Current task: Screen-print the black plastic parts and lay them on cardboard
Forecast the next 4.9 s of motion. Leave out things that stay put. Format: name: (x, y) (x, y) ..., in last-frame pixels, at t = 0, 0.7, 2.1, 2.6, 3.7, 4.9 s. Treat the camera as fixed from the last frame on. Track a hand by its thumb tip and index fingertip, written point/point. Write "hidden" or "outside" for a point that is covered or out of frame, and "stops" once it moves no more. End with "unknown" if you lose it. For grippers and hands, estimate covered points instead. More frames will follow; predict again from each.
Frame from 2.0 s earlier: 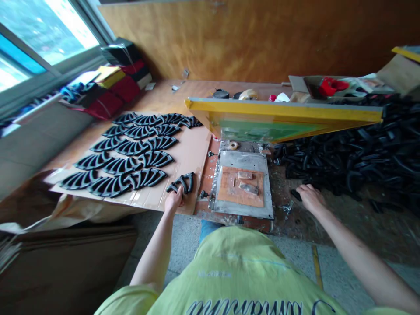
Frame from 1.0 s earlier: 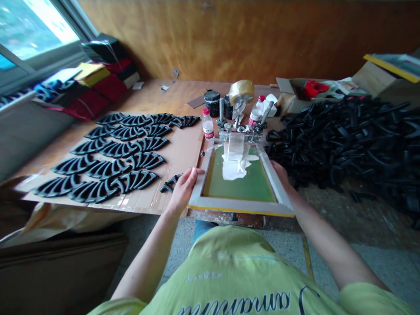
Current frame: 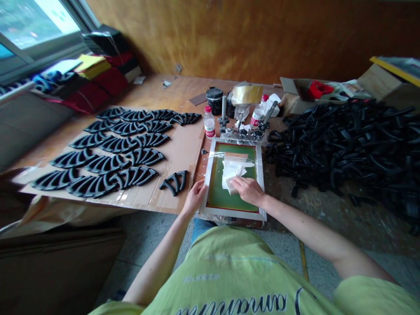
yellow-edged printing screen frame: (234, 178) (252, 145) (266, 118) (253, 141) (234, 179) (273, 120)
ink squeegee: (233, 184) (242, 123) (242, 123) (242, 123) (234, 183) hidden
black plastic part: hidden (238, 179) (165, 184) hidden (164, 191) (164, 191)
black plastic part: hidden hidden (270, 166) (234, 179) hidden (219, 187)
left hand: (206, 185)/(207, 182) (191, 133)/(206, 135) (178, 178)/(179, 184) (183, 131)/(203, 136) (208, 185)/(208, 183) (226, 185)/(231, 191)
right hand: (239, 185)/(232, 184) (258, 160)/(260, 163) (277, 175)/(271, 167) (246, 181)/(238, 175) (240, 186)/(233, 185) (229, 187)/(230, 187)

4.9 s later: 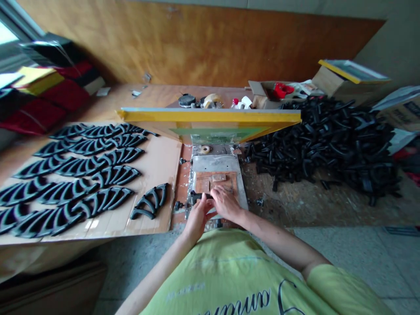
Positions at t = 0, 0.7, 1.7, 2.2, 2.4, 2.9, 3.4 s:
yellow-edged printing screen frame: (211, 124) (211, 124) (211, 124) (211, 124) (211, 124) (239, 129) (216, 186)
black plastic part: (163, 193) (163, 193) (161, 185) (169, 136) (168, 137) (167, 138) (166, 141)
black plastic part: (155, 197) (155, 197) (152, 188) (162, 136) (163, 137) (161, 139) (160, 142)
black plastic part: (148, 203) (148, 203) (139, 192) (153, 135) (154, 137) (154, 140) (154, 144)
black plastic part: (141, 211) (141, 211) (132, 200) (146, 138) (149, 139) (148, 142) (147, 145)
black plastic part: (200, 196) (134, 222) (125, 211) (141, 142) (144, 144) (143, 145) (141, 148)
black plastic part: hidden (256, 169) (205, 183) (193, 175) (199, 179) (210, 185) hidden
left hand: (205, 193)/(212, 198) (140, 214)/(146, 227) (160, 195)/(152, 194) (168, 143)/(163, 141) (167, 144)/(162, 140) (161, 128)/(171, 141) (184, 190)/(182, 180)
right hand: (210, 195)/(212, 194) (262, 169)/(261, 164) (218, 184)/(213, 183) (218, 184)/(210, 180) unknown

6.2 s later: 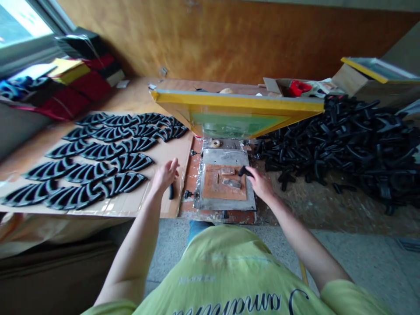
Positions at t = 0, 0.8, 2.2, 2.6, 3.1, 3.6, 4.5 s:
yellow-edged printing screen frame: (235, 114) (225, 177) (241, 122) (244, 115) (244, 115) (244, 115) (225, 179)
black plastic part: (245, 171) hidden (227, 177) (216, 181) (157, 192) (163, 189) (163, 189)
black plastic part: hidden hidden hidden hidden (284, 181) (236, 176) hidden
left hand: (177, 151)/(182, 155) (199, 184)/(195, 177) (170, 120)/(188, 126) (219, 181)/(222, 188) (166, 190)/(168, 196) (172, 151)/(178, 156) (199, 186)/(194, 178)
right hand: (253, 177)/(248, 170) (229, 160)/(227, 149) (241, 170)/(245, 170) (222, 183)/(224, 184) (281, 173)/(288, 174) (240, 176)/(241, 170) (227, 160)/(228, 151)

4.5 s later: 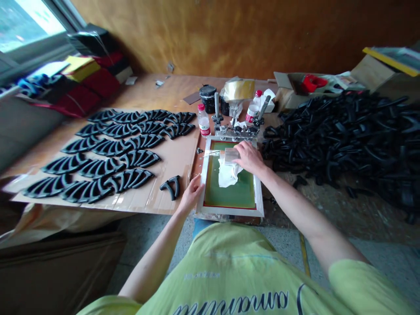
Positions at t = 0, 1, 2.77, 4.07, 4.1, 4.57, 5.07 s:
yellow-edged printing screen frame: (231, 178) (232, 178) (258, 111) (230, 177) (230, 177) (230, 177) hidden
ink squeegee: (232, 156) (231, 151) hidden (232, 185) (232, 186) (228, 173) (235, 116)
black plastic part: hidden hidden (271, 173) hidden hidden hidden (235, 177)
left hand: (205, 184)/(200, 176) (198, 176)/(199, 171) unknown
right hand: (234, 159)/(235, 150) (239, 149)/(239, 134) (268, 175)/(274, 174) (237, 183)/(233, 186) (237, 183)/(233, 185) (232, 177)/(227, 173) (253, 160)/(257, 162)

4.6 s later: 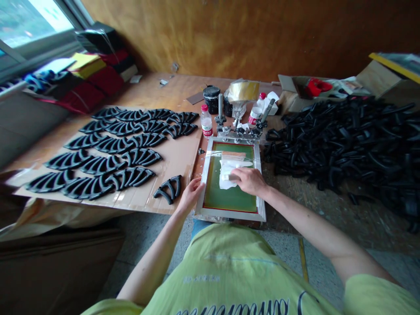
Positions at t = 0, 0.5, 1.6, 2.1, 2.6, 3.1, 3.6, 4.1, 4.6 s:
yellow-edged printing screen frame: (231, 179) hidden (263, 116) (263, 116) (233, 179) (229, 178) (231, 178) (253, 128) (254, 115)
ink squeegee: (229, 175) (238, 118) (238, 118) (238, 118) (238, 118) (234, 187) (229, 164) hidden hidden
black plastic part: hidden (236, 179) (155, 198) stops
black plastic part: hidden hidden (279, 172) (230, 179) hidden hidden hidden (236, 179) (215, 186)
right hand: (233, 180)/(228, 176) (254, 163)/(258, 165) (275, 174)/(277, 173) (234, 181)/(228, 178) (257, 153)/(257, 144) (239, 185)/(236, 188) (234, 172)/(230, 164) (243, 179)/(247, 179) (226, 189)/(227, 191)

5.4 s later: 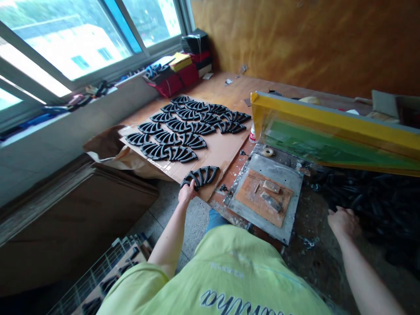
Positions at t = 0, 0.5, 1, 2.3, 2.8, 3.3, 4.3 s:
yellow-edged printing screen frame: (328, 136) (328, 136) (328, 136) (340, 145) (270, 191) (264, 188) (290, 181)
ink squeegee: hidden hidden hidden (318, 125) (318, 125) (262, 193) (293, 148)
black plastic part: (214, 173) (215, 173) (220, 155) hidden (231, 141) stops
black plastic part: (207, 174) (207, 172) (213, 153) hidden (225, 139) stops
black plastic part: (201, 176) (201, 173) (206, 151) hidden (220, 137) stops
black plastic part: (194, 179) (193, 174) (198, 150) hidden (215, 137) stops
black plastic part: (187, 183) (187, 179) (192, 154) hidden (209, 137) stops
black plastic part: (333, 209) (334, 208) (333, 212) (263, 190) hidden hidden hidden
left hand: (195, 180)/(196, 193) (213, 182)/(205, 176) (218, 163)/(213, 159) (249, 116)/(252, 135) (240, 183)/(239, 172) (239, 183)/(240, 173) (242, 146)/(248, 154)
right hand: (332, 208)/(334, 208) (332, 208)/(336, 207) (325, 211)/(335, 210) (254, 200)/(254, 185) (291, 178)/(303, 162) (269, 202)/(263, 200) (337, 168)/(336, 166)

